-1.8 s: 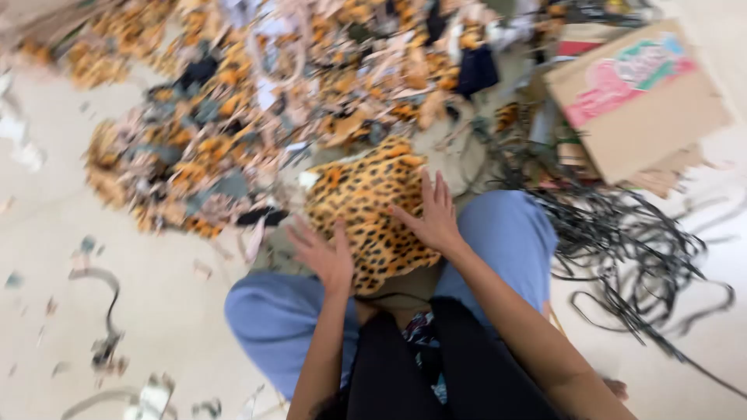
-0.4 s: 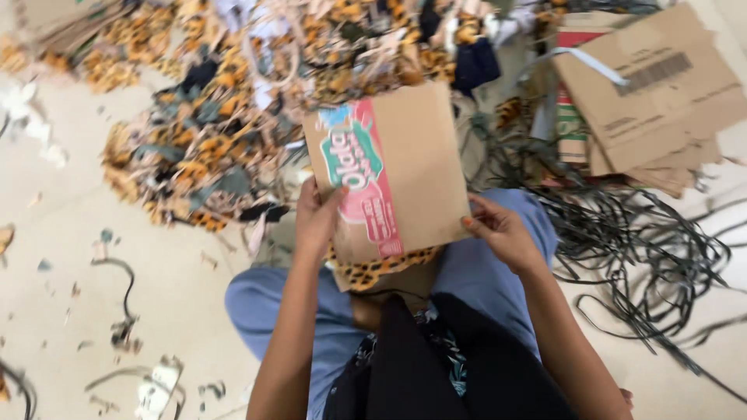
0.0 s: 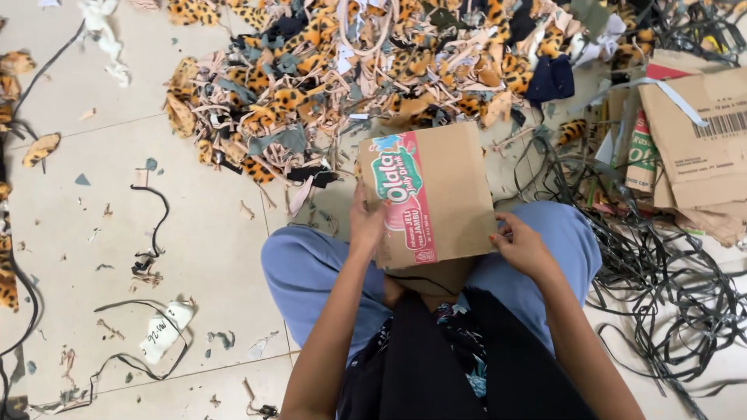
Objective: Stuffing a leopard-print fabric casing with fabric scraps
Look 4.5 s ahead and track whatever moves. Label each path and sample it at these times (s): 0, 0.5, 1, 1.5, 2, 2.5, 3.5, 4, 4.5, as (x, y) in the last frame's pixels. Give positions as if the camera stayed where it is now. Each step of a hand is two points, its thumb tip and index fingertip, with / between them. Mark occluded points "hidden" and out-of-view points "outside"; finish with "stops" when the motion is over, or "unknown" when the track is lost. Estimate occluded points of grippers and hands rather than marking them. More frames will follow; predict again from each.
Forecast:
cardboard sheet with Olala label: (427, 195) (432, 196) (432, 196) (439, 209) stops
bunch of mixed fabric scraps: hidden hidden hidden outside outside outside (245, 59) (262, 133) (290, 174)
left hand: (396, 202)/(367, 175) (398, 197)/(384, 165) (411, 212)/(410, 187) (400, 168)/(402, 157) outside outside (239, 51)/(235, 63) (243, 163)/(222, 168) (344, 171)/(326, 144)
right hand: (492, 236)/(495, 217) (413, 194)/(414, 161) (413, 197)/(412, 168) (423, 165)/(425, 144) outside outside (265, 100)/(258, 81) (327, 113)/(302, 88) (362, 132)/(357, 123)

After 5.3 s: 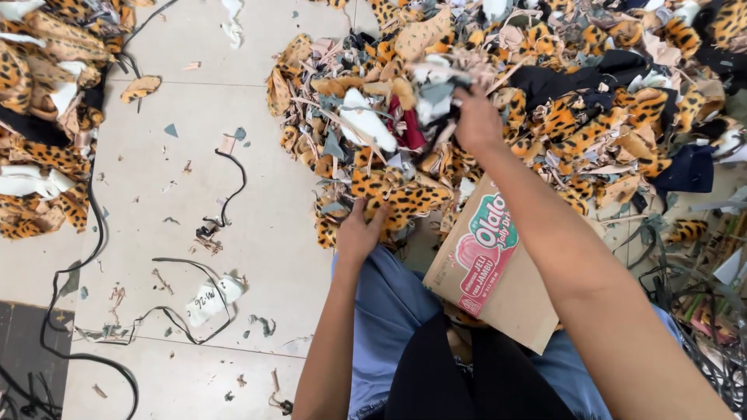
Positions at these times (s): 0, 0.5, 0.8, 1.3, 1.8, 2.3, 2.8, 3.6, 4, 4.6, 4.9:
cardboard sheet with Olala label: (508, 262) (510, 249) (512, 243) (512, 244) (513, 243) (520, 250) (521, 259) stops
bunch of mixed fabric scraps: (379, 192) (378, 197) (369, 212) stops
long leopard-print fabric strip: hidden hidden hidden hidden hidden (421, 203) (423, 210) (535, 222) (532, 226) (533, 215) (534, 215)
left hand: (392, 208)/(372, 206) (387, 209)/(377, 208) (460, 242)/(444, 232) (453, 266)/(450, 252) (463, 269)/(453, 250) (393, 222)/(385, 205) (413, 227)/(403, 217) (483, 237)/(489, 228) (473, 224)/(466, 211) (468, 206)/(465, 201) (467, 204)/(464, 198)
right hand: (455, 122)/(452, 100) (461, 247)/(488, 201) (545, 273)/(605, 261) (570, 270)/(599, 255) (536, 265)/(581, 235) (492, 256)/(514, 222) (491, 255)/(515, 220) (579, 225)/(571, 224) (589, 223)/(596, 209) (584, 211)/(593, 208) (586, 210)/(594, 208)

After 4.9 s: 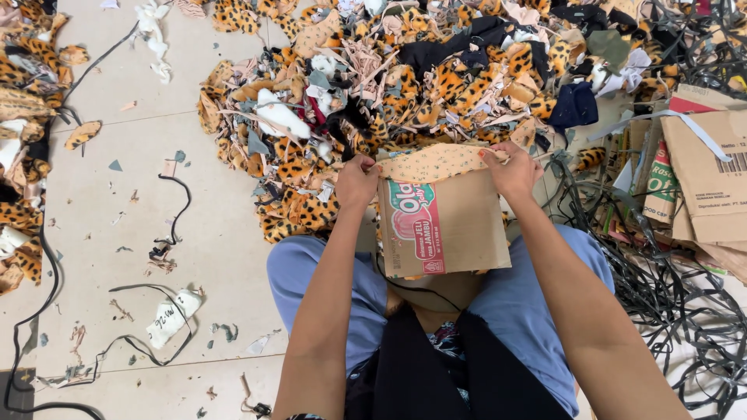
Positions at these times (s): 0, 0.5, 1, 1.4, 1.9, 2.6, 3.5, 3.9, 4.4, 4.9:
small leopard-print fabric scrap: hidden hidden (303, 188) (300, 193) (385, 185) (404, 194) (391, 190) (408, 193) (387, 187) (387, 187)
rounded leopard-print fabric scrap: hidden hidden (339, 175) (339, 175) (339, 175) (339, 175) (339, 175) (344, 177) (320, 198) (451, 192)
left hand: (376, 169)/(375, 166) (369, 169)/(368, 165) (320, 182)/(313, 183) (304, 189)/(305, 182) (378, 197)/(372, 189) (373, 185)/(366, 182) (330, 194)/(329, 193) (338, 178)/(324, 175) (326, 171)/(320, 170) (425, 176)/(419, 170)
right hand: (483, 154)/(491, 152) (494, 152)/(498, 150) (376, 196)/(373, 182) (316, 188)/(310, 178) (418, 171)/(428, 165) (445, 201)/(443, 189) (390, 206)/(390, 178) (371, 207)/(370, 186) (348, 211)/(355, 152) (475, 191)/(478, 183)

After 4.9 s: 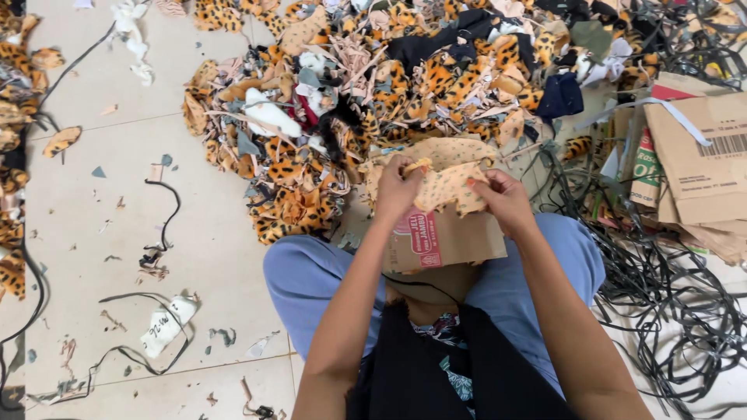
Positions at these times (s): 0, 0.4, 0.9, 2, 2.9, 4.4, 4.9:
rounded leopard-print fabric scrap: (452, 188) (467, 183) (456, 183) (463, 174) stops
oblong leopard-print fabric scrap: hidden hidden hidden (271, 190) (272, 229) (403, 209) (404, 204)
left hand: (424, 173)/(418, 167) (437, 172)/(430, 168) (424, 177)/(421, 174) (268, 172)/(274, 177) (298, 198)/(299, 190) (375, 208)/(372, 205) (371, 210)/(368, 208)
right hand: (475, 185)/(477, 177) (494, 171)/(498, 168) (484, 172)/(511, 150) (337, 197)/(341, 168) (338, 219)/(332, 215) (478, 202)/(484, 196) (493, 196)/(501, 192)

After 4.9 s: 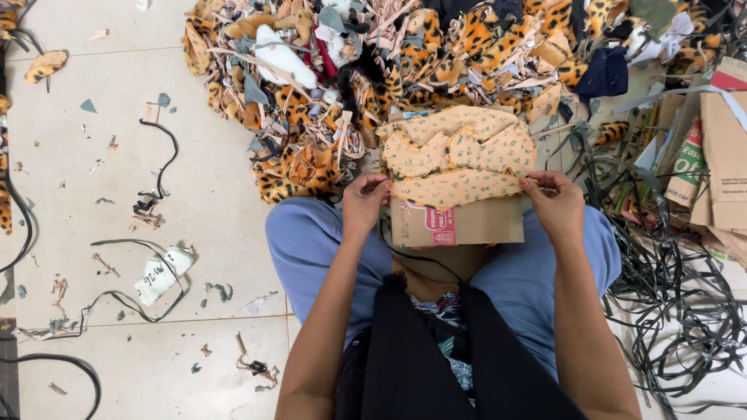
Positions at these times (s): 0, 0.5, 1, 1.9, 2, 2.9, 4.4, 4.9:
oblong leopard-print fabric scrap: (454, 188) (422, 196) (533, 187) stops
leopard-print fabric scrap: hidden hidden (302, 168) (426, 224) (434, 222) (443, 221) (425, 222) (425, 222)
jagged leopard-print fabric scrap: hidden hidden hidden hidden hidden hidden (368, 148) (340, 155)
left hand: (389, 182)/(385, 179) (391, 181)/(390, 178) (315, 187)/(309, 168) (429, 212)/(436, 196) (436, 214)/(438, 205) (409, 211)/(403, 217) (384, 156)/(378, 139) (326, 150)/(322, 141)
right hand: (523, 181)/(532, 177) (470, 177)/(485, 149) (437, 186)/(445, 155) (445, 207)/(441, 178) (454, 209)/(455, 194) (466, 200)/(473, 199) (440, 197)/(449, 167) (440, 184)/(449, 162)

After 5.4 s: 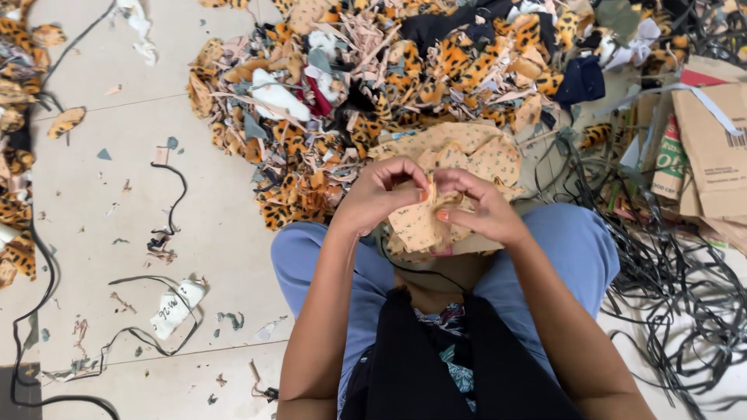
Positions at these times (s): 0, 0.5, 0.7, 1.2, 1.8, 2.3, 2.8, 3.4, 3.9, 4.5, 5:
jagged leopard-print fabric scrap: (423, 217) (483, 231) (469, 219) (471, 219) (477, 218) (478, 219) (492, 225) (503, 221) stops
left hand: (428, 198)/(432, 181) (456, 216)/(445, 202) (444, 216)/(439, 204) (448, 205)/(449, 199) (473, 241)/(469, 240) (487, 253)/(476, 248) (453, 210)/(441, 178) (452, 215)/(443, 181) (375, 143)/(379, 134) (342, 138)/(339, 138) (376, 78)/(357, 41)
right hand: (439, 216)/(431, 180) (505, 213)/(504, 207) (488, 200)/(499, 192) (499, 195)/(509, 191) (501, 196)/(511, 194) (502, 196)/(512, 193) (446, 191)/(453, 165) (451, 196)/(455, 168) (443, 188)/(447, 161) (426, 186)/(431, 158) (416, 179)/(432, 160)

